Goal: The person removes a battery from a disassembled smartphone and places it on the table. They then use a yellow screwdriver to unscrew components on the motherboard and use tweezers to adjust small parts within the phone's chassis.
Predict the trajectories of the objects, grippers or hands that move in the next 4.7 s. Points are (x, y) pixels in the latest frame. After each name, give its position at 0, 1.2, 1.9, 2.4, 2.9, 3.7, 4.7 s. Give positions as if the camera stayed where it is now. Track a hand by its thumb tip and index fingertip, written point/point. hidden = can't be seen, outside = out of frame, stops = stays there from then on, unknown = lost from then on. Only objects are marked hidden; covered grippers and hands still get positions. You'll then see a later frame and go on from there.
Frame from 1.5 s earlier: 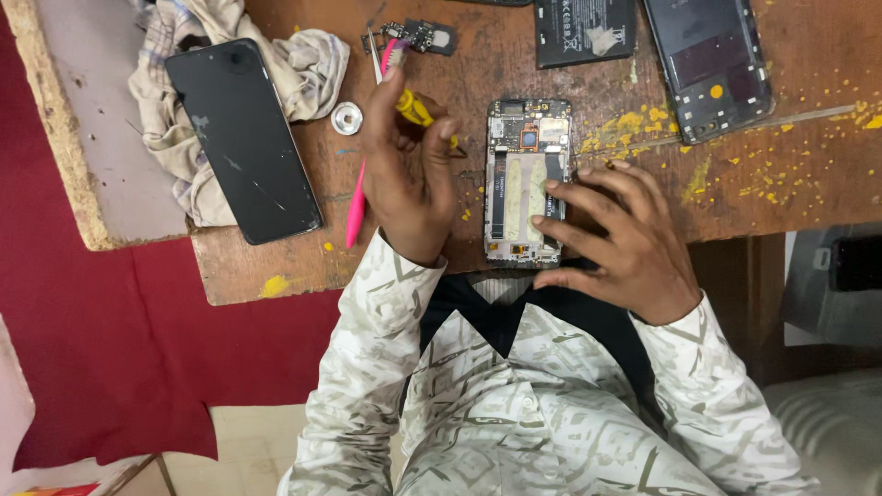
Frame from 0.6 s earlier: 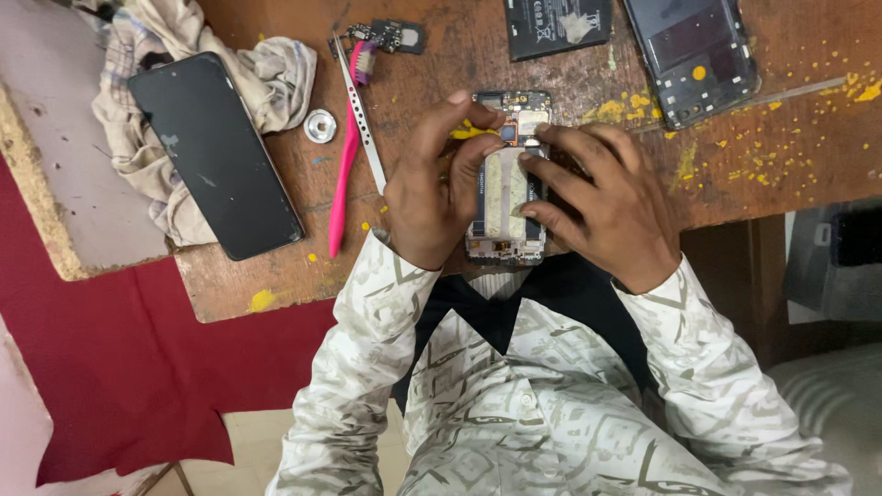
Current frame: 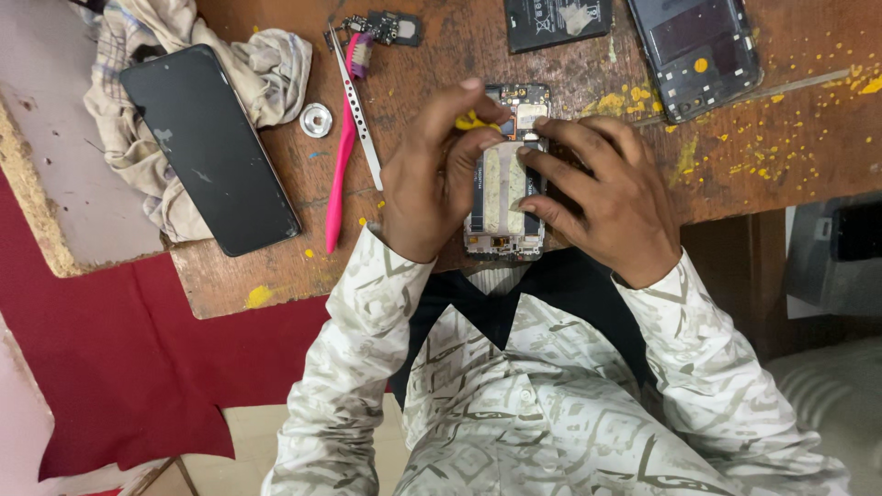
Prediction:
yellow screwdriver: (475, 124) hidden hidden (511, 96) (506, 94) hidden (493, 99)
left hand: (491, 130)/(476, 85) (538, 115)/(536, 57) (523, 107)/(521, 51) (507, 97)/(517, 46) (502, 94)/(513, 45) (512, 97)/(519, 47) (522, 114)/(465, 78)
right hand: (521, 211)/(528, 157) (522, 211)/(535, 156) (523, 209)/(535, 153) (537, 149)/(549, 133) (536, 145)/(549, 132) (514, 225)/(548, 122) (509, 227)/(542, 122)

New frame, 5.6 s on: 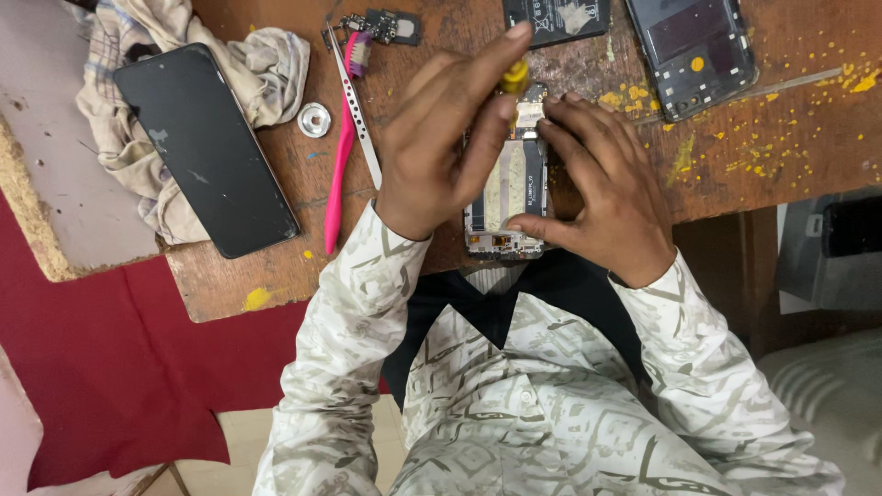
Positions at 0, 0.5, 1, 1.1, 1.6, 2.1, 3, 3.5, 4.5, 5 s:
yellow screwdriver: (514, 83) (494, 96) (499, 95) (505, 86) (491, 92) (484, 92) (464, 81) (451, 73) (390, 40) (391, 39)
left hand: (515, 101)/(514, 44) (528, 100)/(509, 36) (528, 102)/(510, 36) (519, 102)/(511, 37) (498, 90)/(486, 31) (484, 86)/(468, 26) (474, 59)/outside (443, 47)/outside (356, 16)/outside (358, 9)/outside
right hand: (509, 226)/(544, 124) (509, 225)/(544, 124) (509, 227)/(544, 123) (509, 227)/(545, 123) (522, 238)/(557, 117) (545, 247)/(553, 150) unknown

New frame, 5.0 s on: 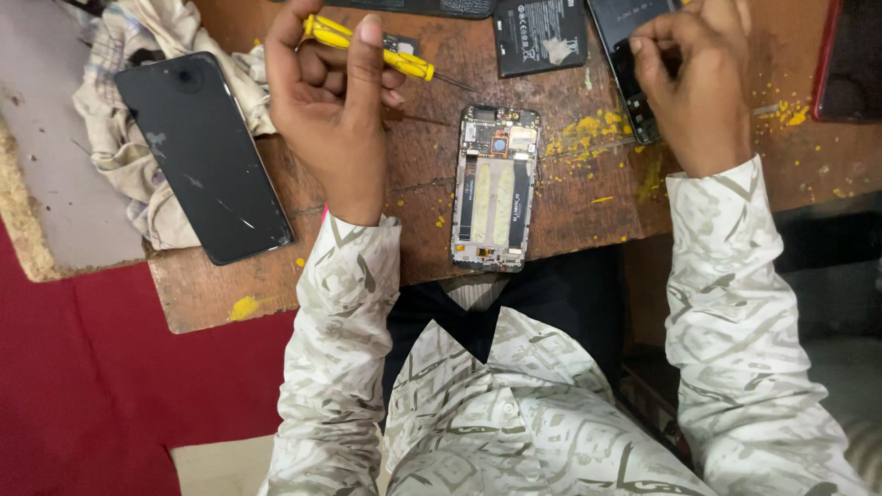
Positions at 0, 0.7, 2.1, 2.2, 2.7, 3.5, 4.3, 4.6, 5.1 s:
yellow screwdriver: (394, 58) (414, 133) (429, 133) (428, 133) (433, 137) (425, 135) (413, 123) (402, 118) (396, 117)
left hand: (367, 30)/(323, 4) (413, 128)/(364, 92) (429, 131)/(391, 101) (428, 130)/(390, 100) (434, 133)/(399, 108) (423, 131)/(384, 103) (408, 117)/(365, 81) (391, 106)/(351, 75) (380, 97)/(340, 64)
right hand: (646, 54)/(652, 48) (493, 220)/(498, 186) (495, 220)/(501, 187) (495, 220)/(501, 187) (493, 220)/(499, 186) (492, 222)/(499, 186) (471, 164)/(472, 148) stops

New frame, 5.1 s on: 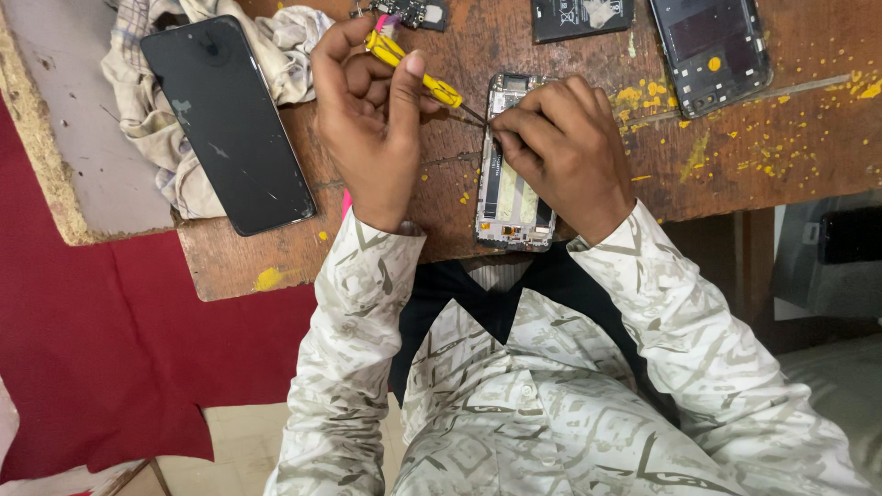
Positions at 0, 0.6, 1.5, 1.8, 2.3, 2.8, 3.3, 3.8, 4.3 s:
right hand: (502, 137)/(505, 124) (503, 136)/(506, 123) (502, 136)/(504, 123) (504, 134)/(507, 122) (501, 135)/(505, 122) (505, 136)/(507, 121) (521, 133)/(526, 121) (538, 268)/(564, 150) (538, 266)/(564, 151)

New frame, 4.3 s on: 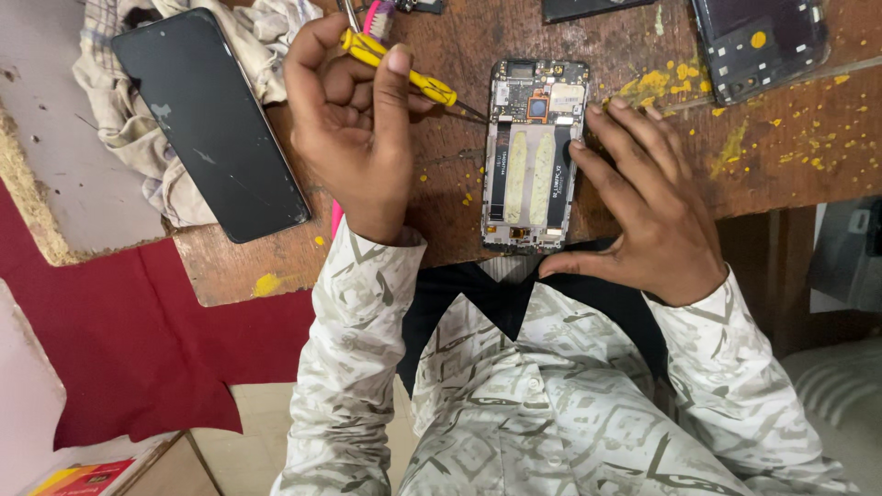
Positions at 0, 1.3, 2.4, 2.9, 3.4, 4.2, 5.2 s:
yellow screwdriver: (419, 81) (435, 108) stops
perforated metal tweezers: (351, 17) (351, 17) (277, 39) (217, 96) (367, 316) (406, 180) (420, 182)
pink toothbrush: (336, 214) (336, 214) (290, 8) (345, 75) stops
left hand: (394, 56)/(345, 27) (420, 153)/(401, 150) (262, 67)/(247, 39) (226, 112)/(212, 100) (390, 280)/(343, 279) (446, 163)/(428, 149) (457, 164)/(436, 158)

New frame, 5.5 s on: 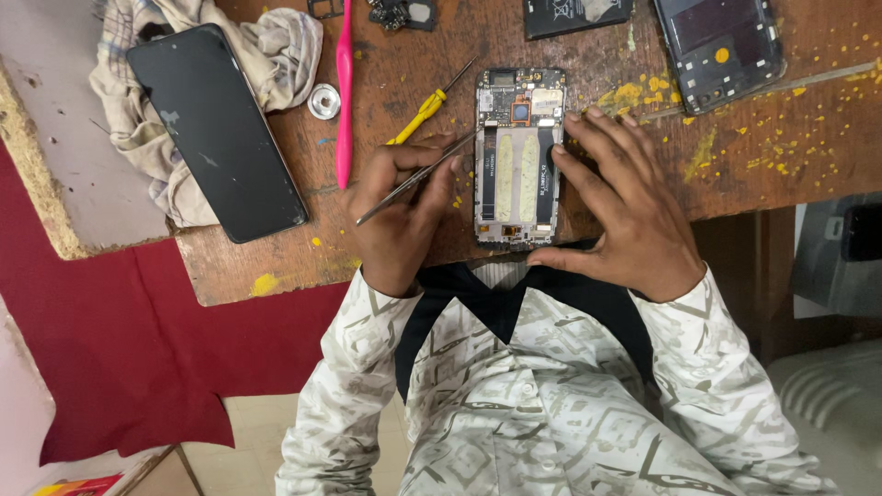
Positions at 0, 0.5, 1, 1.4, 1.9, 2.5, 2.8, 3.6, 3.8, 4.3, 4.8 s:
perforated metal tweezers: (416, 176) (418, 176) (413, 172) (424, 184) (420, 181) (421, 180) (423, 170) outside (389, 153) (382, 241) (395, 238)
left hand: (451, 164)/(431, 158) (453, 161)/(433, 157) (449, 160)/(433, 160) (460, 175)/(443, 170) (458, 173)/(441, 167) (460, 171)/(444, 167) (472, 158)/(457, 150) (613, 13)/outside (439, 137)/(418, 111) (424, 212)/(400, 195) (423, 216)/(400, 210)
right hand: (530, 269)/(554, 152) (530, 269)/(552, 155) (529, 268)/(552, 153) (530, 266)/(552, 152) (529, 268)/(553, 153) (529, 267)/(552, 154) (530, 265)/(554, 149) (536, 257)/(561, 145) (538, 264)/(559, 151) (543, 251)/(564, 158) (536, 248)/(558, 166)

